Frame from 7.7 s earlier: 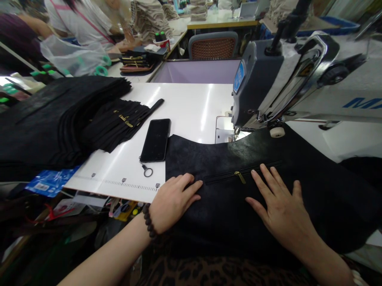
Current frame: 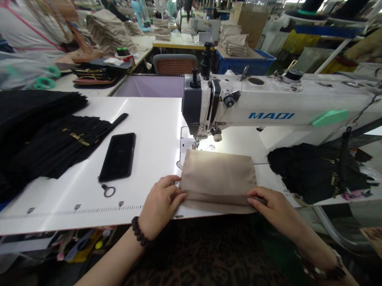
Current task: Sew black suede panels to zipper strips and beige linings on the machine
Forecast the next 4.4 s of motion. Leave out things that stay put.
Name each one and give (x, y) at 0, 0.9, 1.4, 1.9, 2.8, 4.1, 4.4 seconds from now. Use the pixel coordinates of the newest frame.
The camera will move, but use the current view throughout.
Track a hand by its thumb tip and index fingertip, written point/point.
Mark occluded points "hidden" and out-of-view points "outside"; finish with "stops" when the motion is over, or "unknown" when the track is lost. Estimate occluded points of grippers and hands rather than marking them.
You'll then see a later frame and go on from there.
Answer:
beige lining piece: (218, 181) (235, 187) (231, 184) (223, 175) stops
left hand: (184, 192)/(181, 198) (195, 159)/(205, 154) (195, 161)/(201, 155) (190, 158)/(197, 153) (198, 218)/(208, 210) (196, 187)/(204, 185) (193, 206)/(203, 201)
right hand: (248, 198)/(247, 200) (217, 203)/(205, 165) (210, 199)/(200, 162) (201, 183)/(196, 150) (202, 175)/(193, 162) (213, 217)/(204, 216) (210, 225)/(206, 225)

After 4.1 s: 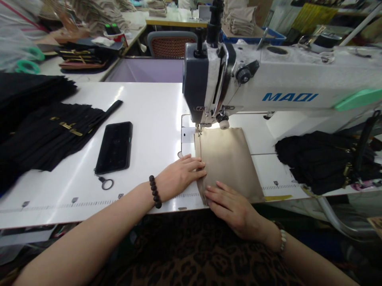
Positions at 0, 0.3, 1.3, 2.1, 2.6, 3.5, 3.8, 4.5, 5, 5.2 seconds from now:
beige lining piece: (227, 164) (227, 165) (234, 163) (227, 163) (229, 163) (230, 167) (231, 165) (227, 166) (231, 179) (233, 181)
black zipper strip: hidden hidden hidden hidden hidden outside (212, 165) (205, 165) (208, 181) (209, 182)
left hand: (199, 179)/(208, 176) (196, 199)/(206, 193) (198, 157)/(205, 151) (203, 194)/(217, 185) (206, 203)/(218, 194) (201, 204)/(211, 198) (200, 206)/(209, 198) (202, 211)/(208, 203) (200, 224)/(209, 222) (201, 227)/(209, 227)
right hand: (218, 210)/(209, 208) (215, 217)/(210, 217) (210, 186)/(202, 168) (313, 171)/(301, 162) (342, 154)/(328, 150) outside/(376, 127) (225, 181)/(216, 180) (203, 176)/(199, 166) (207, 178)/(202, 163) (209, 177)/(204, 164)

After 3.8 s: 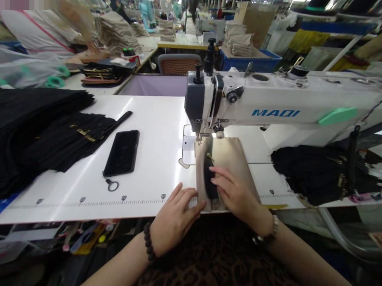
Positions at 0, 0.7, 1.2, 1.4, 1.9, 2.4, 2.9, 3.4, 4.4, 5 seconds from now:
beige lining piece: (227, 172) (223, 173) (227, 185) (229, 188) (231, 189) (229, 186) (229, 180) (229, 177) stops
black zipper strip: (209, 171) (203, 172) (205, 187) (207, 188) (207, 190) (207, 188) (208, 183) (208, 179) stops
left hand: (197, 210)/(206, 203) (199, 215)/(205, 208) (196, 227)/(205, 227) (197, 231)/(206, 232) (200, 167)/(204, 159) (200, 167)/(204, 156) (199, 165)/(202, 151) (199, 161)/(201, 148) (210, 216)/(209, 218) (210, 215)/(205, 220)
right hand: (221, 186)/(212, 185) (201, 181)/(198, 172) (205, 183)/(201, 170) (207, 183)/(202, 170) (207, 182)/(202, 165) (207, 182)/(200, 165) (208, 175)/(201, 160) (206, 172)/(201, 156) (206, 167)/(205, 164) (204, 172)/(202, 155)

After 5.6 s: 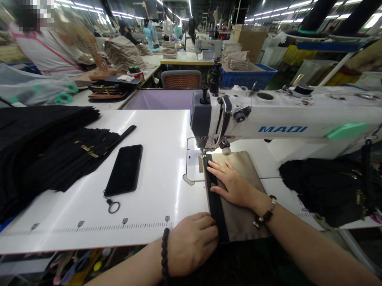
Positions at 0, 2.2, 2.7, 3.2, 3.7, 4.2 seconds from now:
beige lining piece: (237, 195) hidden hidden (233, 171) (241, 198) (242, 199)
black zipper strip: (214, 195) hidden hidden (212, 181) (216, 202) (216, 203)
black suede panel with slot: (31, 127) outside outside outside (138, 191) (161, 187)
left hand: (221, 244)/(214, 249) outside outside outside (197, 180)/(203, 185) (209, 166)/(216, 166)

